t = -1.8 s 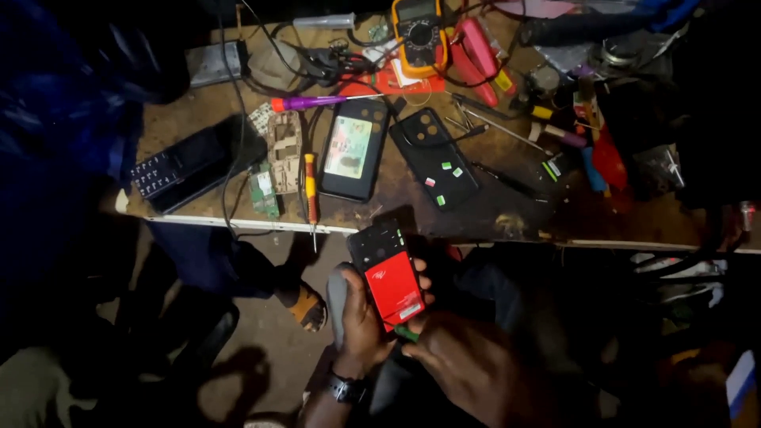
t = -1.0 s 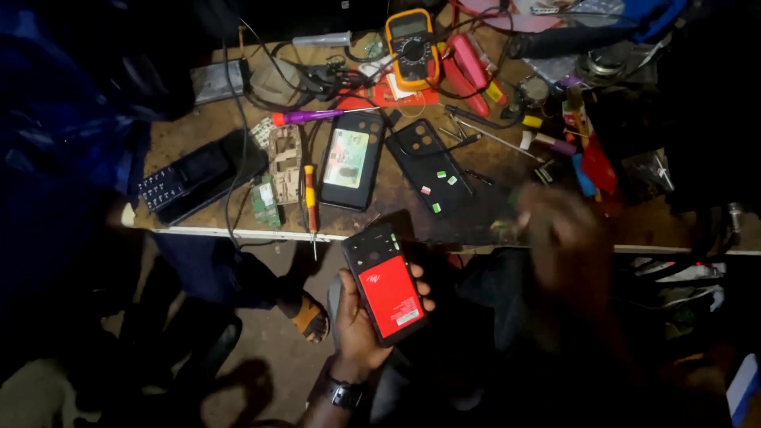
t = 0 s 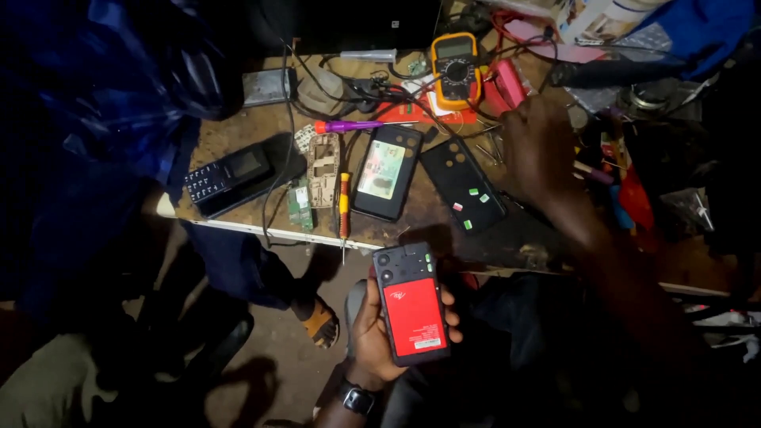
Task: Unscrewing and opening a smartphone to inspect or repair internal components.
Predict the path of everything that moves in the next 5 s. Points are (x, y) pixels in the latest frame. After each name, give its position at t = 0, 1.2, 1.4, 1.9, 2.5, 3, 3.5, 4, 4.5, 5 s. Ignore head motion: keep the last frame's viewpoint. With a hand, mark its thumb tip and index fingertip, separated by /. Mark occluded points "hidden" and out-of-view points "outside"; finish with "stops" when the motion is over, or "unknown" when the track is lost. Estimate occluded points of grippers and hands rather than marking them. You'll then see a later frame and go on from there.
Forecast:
smartphone with red battery: (411, 303) (401, 296) (405, 298) (405, 297) (407, 298) (407, 302) (412, 297) (421, 291) (424, 291) (435, 304)
dark phone back cover: (463, 187) (454, 240) (456, 248) (452, 252) (454, 253) (457, 261) (456, 280) (452, 292) (453, 293) (460, 305)
black probe cable: (458, 136) (456, 154) stops
left hand: (367, 280)/(438, 283) (359, 280)/(423, 262) (364, 279)/(427, 264) (366, 282)/(427, 280) (370, 284)/(430, 282) (376, 288)/(430, 283) (408, 284)/(401, 262) (418, 293)/(387, 264) (423, 293)/(392, 268) (429, 310)/(414, 281)
right hand: (513, 112)/(520, 137) (484, 236)/(480, 236) (484, 241)/(484, 241) (475, 268)/(471, 245) (480, 271)/(471, 250) (495, 264)/(470, 258) (490, 297)/(473, 286) (464, 309)/(442, 297) (457, 314)/(436, 297) (451, 318)/(445, 300)

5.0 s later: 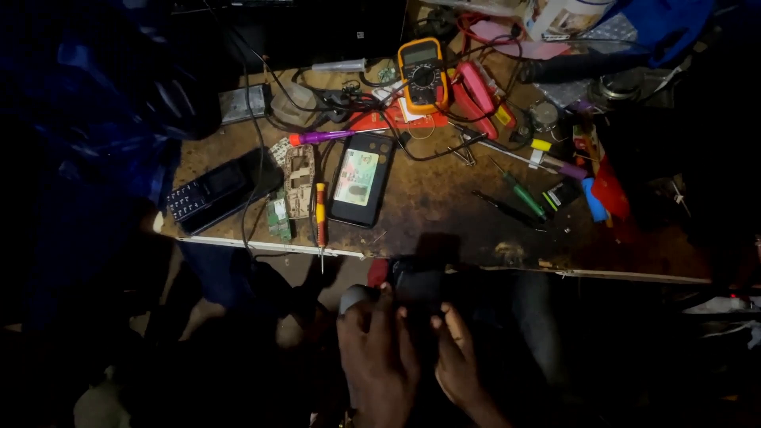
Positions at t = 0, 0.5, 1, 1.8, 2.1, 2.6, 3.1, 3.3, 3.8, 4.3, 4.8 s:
smartphone with red battery: (415, 307) (416, 317) (416, 324) (434, 344) (439, 347) (450, 359) (432, 357) (396, 333) (396, 337) (398, 341) (405, 341)
left hand: (402, 314)/(386, 286) (394, 302)/(411, 289) (387, 303)/(416, 310) (409, 320)/(437, 319) (425, 330)/(440, 331) (437, 345)/(447, 343) (412, 333)/(433, 326) (373, 316)/(386, 302) (364, 316)/(384, 297) (373, 321)/(393, 315) (377, 322)/(404, 322)
right hand: (436, 319)/(431, 302) (438, 332)/(429, 326) (441, 339)/(427, 335) (448, 295)/(435, 300) (456, 298)/(442, 305) (437, 317)/(424, 316) (456, 329)/(453, 320) (439, 373)/(433, 358) (428, 378)/(432, 354) (415, 356)/(423, 358) (413, 364)/(418, 349)

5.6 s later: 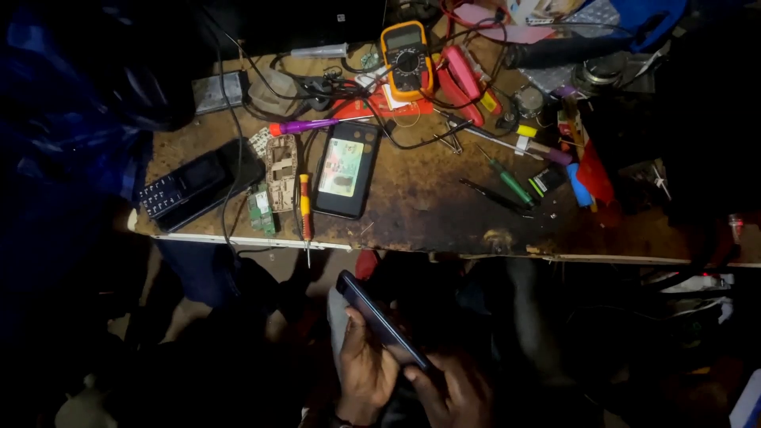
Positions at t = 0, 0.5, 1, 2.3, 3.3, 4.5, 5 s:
smartphone with red battery: (386, 327) (442, 338) (448, 351) (444, 354) (442, 395) (438, 386) (474, 404)
left hand: (352, 310)/(372, 294) (403, 324)/(402, 315) (404, 333)/(405, 315) (413, 346)/(411, 340) (426, 397)/(433, 366) (433, 380)/(440, 360) (507, 423)/(535, 407)
right hand: (409, 372)/(420, 359) (486, 334)/(484, 317) (476, 373)/(469, 350) (462, 368)/(456, 334) (463, 401)/(444, 370) (462, 386)/(452, 363) (478, 395)/(459, 377)

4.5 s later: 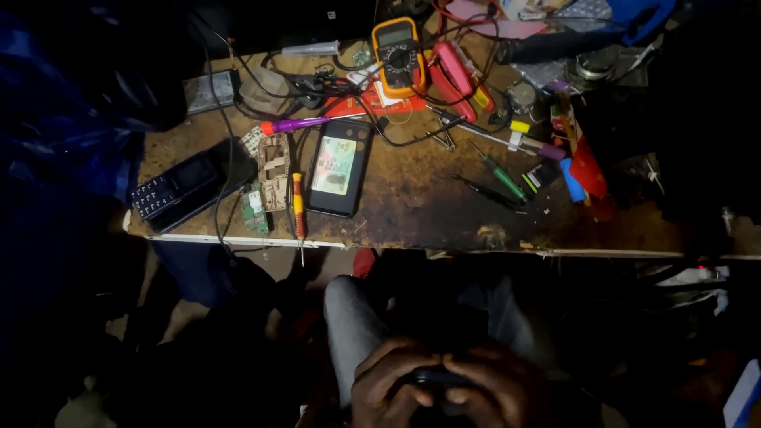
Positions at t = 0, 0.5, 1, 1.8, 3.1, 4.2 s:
smartphone with red battery: (435, 384) (471, 402) (468, 390) (432, 370) (416, 345) (420, 353)
left hand: (429, 378)/(436, 358) (504, 419)/(532, 404) (447, 393)/(454, 393) (400, 344)/(416, 350) (423, 338)/(389, 298) (432, 343)/(407, 318)
right hand: (460, 384)/(449, 361) (475, 392)/(457, 375) (474, 394)/(462, 362) (441, 391)/(447, 362) (460, 409)/(438, 360) (452, 407)/(439, 348)

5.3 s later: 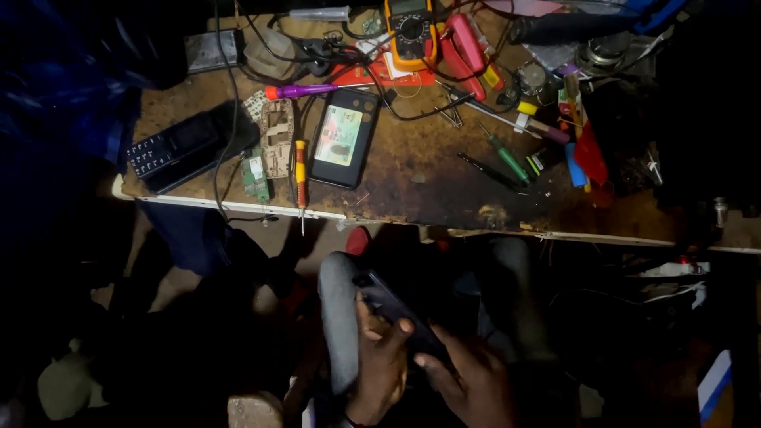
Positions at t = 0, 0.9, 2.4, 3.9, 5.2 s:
smartphone with red battery: (404, 321) (458, 332) (426, 366) (424, 355) (419, 348)
left hand: (408, 317)/(365, 273) (412, 354)/(426, 336) (423, 361)/(432, 348) (442, 371)/(409, 308) (448, 371)/(414, 310)
right hand: (422, 360)/(426, 324) (505, 330)/(501, 287) (441, 375)/(434, 355) (461, 378)/(438, 336) (438, 374)/(423, 333)

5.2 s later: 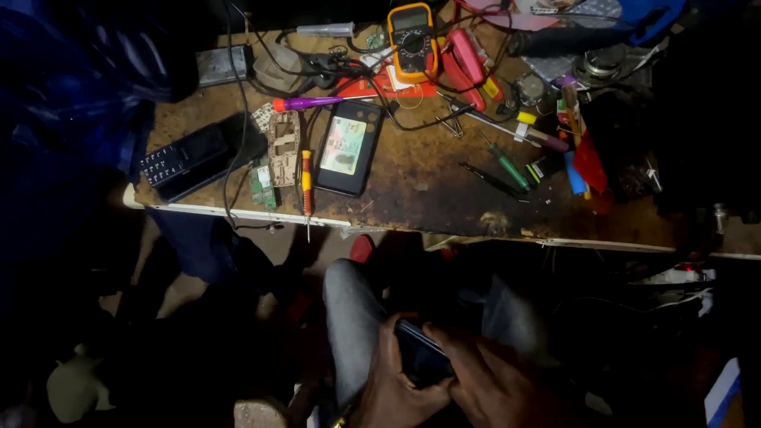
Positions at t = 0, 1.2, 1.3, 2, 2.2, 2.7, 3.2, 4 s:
smartphone with red battery: (423, 353) (410, 337) (406, 336) (393, 332) (404, 337) (399, 343) (409, 362) (429, 351)
left hand: (453, 377)/(419, 316) (428, 352)/(407, 306) (431, 353)/(405, 304) (421, 352)/(388, 292) (436, 361)/(402, 307) (432, 354)/(395, 318) (434, 370)/(409, 329) (400, 353)/(403, 342)
right hand: (442, 378)/(428, 337) (444, 374)/(422, 326) (438, 374)/(419, 325) (418, 379)/(410, 321) (437, 358)/(419, 331) (416, 354)/(413, 325) (402, 363)/(405, 336) (455, 361)/(454, 335)

